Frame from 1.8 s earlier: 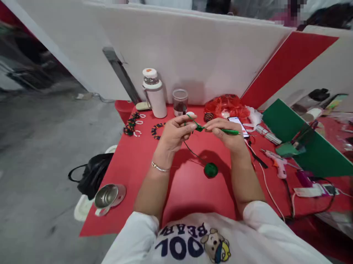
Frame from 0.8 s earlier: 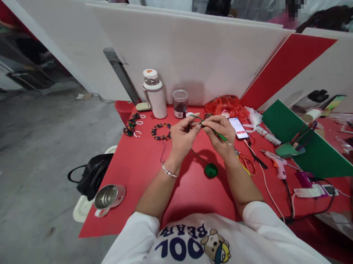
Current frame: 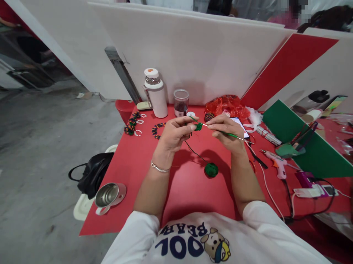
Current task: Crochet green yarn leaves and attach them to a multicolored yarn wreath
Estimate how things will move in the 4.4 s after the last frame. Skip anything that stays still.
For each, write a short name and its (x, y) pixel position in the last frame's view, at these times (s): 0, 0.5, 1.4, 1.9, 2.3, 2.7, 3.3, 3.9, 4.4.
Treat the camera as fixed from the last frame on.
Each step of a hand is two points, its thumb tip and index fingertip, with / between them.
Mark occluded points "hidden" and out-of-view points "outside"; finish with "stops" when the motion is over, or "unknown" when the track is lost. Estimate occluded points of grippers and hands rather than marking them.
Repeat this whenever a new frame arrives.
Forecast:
small green crocheted leaf: (199, 127) (198, 129) (201, 127) (202, 128) (199, 130) (204, 133) (207, 127) (202, 133) (201, 133)
left hand: (199, 128)/(198, 120) (198, 130)/(199, 121) (205, 126)/(200, 118) (207, 129)/(204, 118) (202, 131)/(202, 120) (206, 133)/(205, 123) (209, 130)/(206, 119) (201, 132)/(202, 125) (200, 130)/(201, 123)
right hand: (211, 135)/(206, 129) (216, 134)/(210, 130) (208, 129)/(204, 127) (209, 135)/(204, 128) (212, 136)/(210, 130) (220, 132)/(212, 130) (209, 131)/(207, 125) (215, 131)/(209, 132) (212, 134)/(208, 134)

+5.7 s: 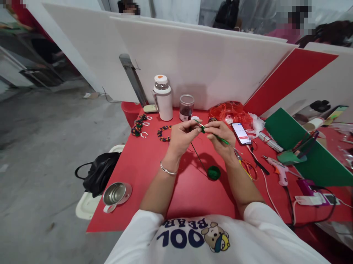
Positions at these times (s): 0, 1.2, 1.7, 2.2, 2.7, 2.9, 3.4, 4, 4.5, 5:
green-handled crochet hook: (219, 139) (233, 140) (226, 140) (226, 141) (228, 139) (231, 139) (236, 140) (228, 141) (221, 148) (228, 134)
small green crocheted leaf: (202, 129) (203, 136) (205, 133) (207, 132) (205, 133) (206, 135) (206, 138) (204, 135) (210, 130) (208, 131)
left hand: (205, 130)/(202, 123) (200, 136)/(203, 130) (205, 133)/(209, 125) (209, 134)/(209, 128) (212, 137)/(209, 130) (211, 136)/(208, 129) (211, 140)/(210, 134) (216, 136)/(213, 135) (210, 130)/(213, 127) (208, 133)/(209, 130)
right hand: (207, 136)/(203, 132) (218, 144)/(212, 138) (213, 139)/(209, 134) (212, 140)/(209, 132) (217, 142)/(211, 135) (219, 142)/(212, 135) (223, 148)/(218, 140) (215, 143)/(211, 136) (210, 139)/(207, 133) (224, 132)/(215, 131)

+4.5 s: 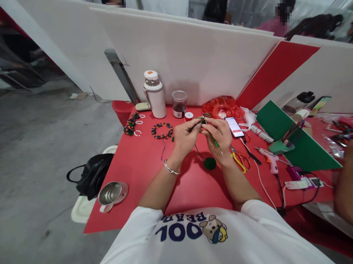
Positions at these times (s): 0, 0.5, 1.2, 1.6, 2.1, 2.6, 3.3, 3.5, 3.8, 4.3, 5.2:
green-handled crochet hook: (214, 140) (220, 127) (220, 126) (218, 125) (215, 117) (217, 118) (217, 119) (217, 118) (217, 118) (217, 119) (218, 127)
small green crocheted leaf: (202, 123) (201, 125) (201, 129) (201, 129) (195, 126) (198, 126) (198, 127) (198, 126) (198, 126) (198, 126) (201, 129)
left hand: (203, 124)/(206, 120) (201, 126)/(202, 124) (200, 129)/(202, 128) (203, 126)/(201, 131) (198, 121)/(195, 124) (200, 121)/(196, 125) (201, 120)/(197, 124) (201, 120)/(197, 124) (200, 120)/(197, 124) (201, 120)/(198, 124) (201, 124)/(199, 126)
right hand: (203, 132)/(200, 127) (216, 124)/(208, 124) (217, 123)/(209, 126) (212, 122)/(206, 124) (200, 126)/(201, 116) (203, 124)/(201, 113) (202, 126)/(201, 112) (202, 127)/(201, 112) (202, 127)/(201, 112) (202, 128)/(201, 112) (206, 127)/(203, 125)

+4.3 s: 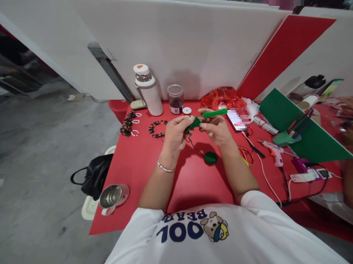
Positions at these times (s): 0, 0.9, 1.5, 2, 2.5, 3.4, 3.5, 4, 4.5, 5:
green-handled crochet hook: (215, 114) (216, 123) (215, 125) (219, 122) (221, 122) (221, 126) stops
small green crocheted leaf: (195, 123) (198, 126) (197, 123) (202, 124) (200, 129) stops
left hand: (197, 117)/(194, 120) (198, 120)/(196, 123) (197, 123)/(195, 116) (200, 124)/(199, 122) (199, 128)/(198, 125) (194, 126)/(197, 124) (194, 125)/(198, 124) (192, 124)/(197, 122) (193, 126)/(198, 123) (193, 127)/(198, 122)
right hand: (198, 125)/(198, 107) (203, 124)/(200, 121) (201, 123)/(198, 120) (209, 123)/(202, 121) (213, 124)/(207, 126) (207, 128)/(202, 129) stops

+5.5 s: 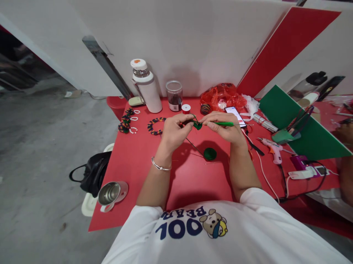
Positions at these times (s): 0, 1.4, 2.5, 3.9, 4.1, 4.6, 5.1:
green-handled crochet hook: (222, 124) (211, 130) (222, 120) (223, 122) (223, 123) (222, 122) (216, 128)
small green crocheted leaf: (197, 125) (190, 115) (197, 126) (198, 128) (198, 130) (199, 126) (194, 122)
left hand: (192, 123)/(198, 119) (190, 115)/(190, 111) (193, 124)/(194, 118) (198, 125)/(198, 120) (198, 128)/(200, 126) (202, 126)/(196, 119) (199, 122)/(193, 115)
right hand: (206, 125)/(202, 126) (195, 125)/(191, 122) (210, 120)/(203, 121) (211, 125)/(204, 126) (209, 127)/(204, 127) (211, 124)/(203, 124) (202, 130)/(196, 126)

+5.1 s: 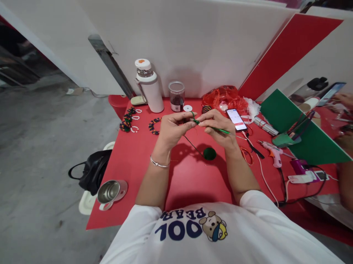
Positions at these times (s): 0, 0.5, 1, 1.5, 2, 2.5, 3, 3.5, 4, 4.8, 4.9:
green-handled crochet hook: (218, 130) (211, 135) (222, 129) (231, 128) (213, 133) (227, 126) (235, 126) (218, 129) (222, 121) (224, 118) (224, 118)
small green crocheted leaf: (196, 122) (197, 117) (199, 122) (199, 128) (198, 116) (200, 123) (199, 130) (199, 116) (203, 125) stops
left hand: (202, 123)/(196, 116) (201, 116)/(196, 111) (202, 125)/(199, 116) (199, 129)/(199, 122) (202, 118)/(195, 108) (201, 126)/(200, 116) (198, 133)/(201, 127) (204, 119)/(197, 109) (203, 128)/(199, 121) (199, 127)/(199, 115) (199, 127)/(199, 116)
right hand: (204, 131)/(198, 127) (198, 128)/(195, 121) (207, 131)/(202, 125) (216, 131)/(208, 130) (198, 128)/(194, 122) (212, 128)/(205, 123) (222, 129)/(214, 129) (202, 126)/(197, 121) (215, 122)/(205, 121) (215, 117)/(208, 118) (215, 117)/(209, 119)

